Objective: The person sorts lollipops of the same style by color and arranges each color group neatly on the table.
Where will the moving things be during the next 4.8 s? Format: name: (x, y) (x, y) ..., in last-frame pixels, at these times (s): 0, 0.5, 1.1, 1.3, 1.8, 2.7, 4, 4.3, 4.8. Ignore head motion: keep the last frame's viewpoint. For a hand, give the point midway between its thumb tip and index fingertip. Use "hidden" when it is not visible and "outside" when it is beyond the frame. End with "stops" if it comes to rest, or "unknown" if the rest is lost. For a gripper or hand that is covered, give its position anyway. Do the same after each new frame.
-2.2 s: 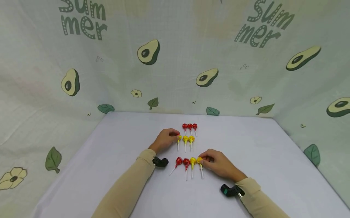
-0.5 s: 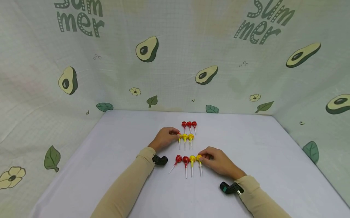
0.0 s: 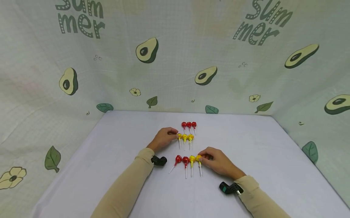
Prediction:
yellow lollipop: (199, 159) (199, 159) (199, 159) (199, 160) (200, 159) (201, 158) (200, 145) (200, 143) (199, 139)
left hand: (179, 136) (179, 136) (176, 140) (177, 145) (178, 152) (180, 159) (181, 161) unknown
right hand: (200, 160) (200, 160) (199, 160) (200, 161) (200, 161) (202, 159) (201, 145) (201, 143) (201, 139)

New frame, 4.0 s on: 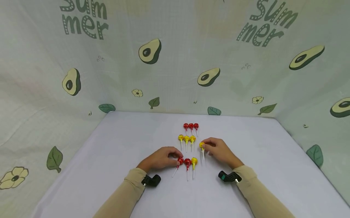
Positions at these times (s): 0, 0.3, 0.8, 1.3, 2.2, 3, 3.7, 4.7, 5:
yellow lollipop: (202, 147) (202, 144) (201, 141) stops
red lollipop: (180, 162) (180, 162) (180, 161) (180, 162) (181, 161) (180, 161) (180, 160) (177, 155) (177, 153)
right hand: (203, 147) (203, 145) (203, 141) (202, 139) (201, 139) (202, 139) (204, 139) (201, 157) (198, 163)

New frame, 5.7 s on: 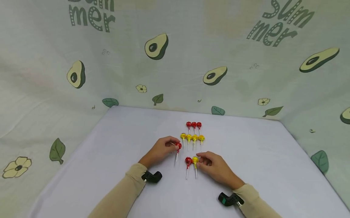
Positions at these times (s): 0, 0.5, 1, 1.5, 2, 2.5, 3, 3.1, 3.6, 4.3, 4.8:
red lollipop: (179, 147) (178, 140) (178, 129) (179, 123) (181, 123) (184, 124) stops
left hand: (180, 147) (179, 139) (178, 127) (179, 122) (182, 122) (184, 123) (185, 123) (185, 124) (186, 123) (182, 120) (180, 125)

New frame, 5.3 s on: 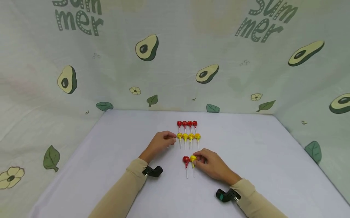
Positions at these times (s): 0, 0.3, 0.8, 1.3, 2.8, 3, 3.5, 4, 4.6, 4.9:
yellow lollipop: (193, 159) (193, 160) (193, 159) (193, 159) (193, 161) (193, 161) (195, 162) (198, 156) (202, 152) (203, 150)
left hand: (176, 140) (178, 145) (180, 150) (186, 157) (187, 161) stops
right hand: (195, 161) (195, 161) (195, 161) (195, 161) (194, 163) (194, 163) (196, 164) (199, 158) (203, 153) (205, 151)

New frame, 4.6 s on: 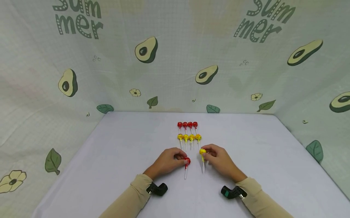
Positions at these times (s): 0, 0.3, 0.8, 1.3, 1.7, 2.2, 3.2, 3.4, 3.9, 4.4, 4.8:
yellow lollipop: (202, 153) (204, 151) (207, 149) (207, 148) (209, 143) (208, 140) (204, 138) stops
right hand: (204, 154) (205, 152) (208, 150) (208, 148) (210, 144) (210, 140) (206, 138) (206, 138) (207, 137) stops

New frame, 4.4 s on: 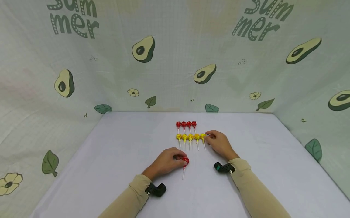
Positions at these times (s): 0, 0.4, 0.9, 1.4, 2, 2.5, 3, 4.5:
red lollipop: (186, 162) (185, 162) (185, 160) (185, 160) (184, 160) (185, 155) (189, 143) (198, 124)
left hand: (188, 163) (187, 163) (187, 162) (187, 161) (186, 161) (187, 155) (191, 142) (199, 123)
right hand: (207, 137) (208, 137) (208, 138) (209, 139) (212, 144) (214, 147) (214, 147) (213, 150)

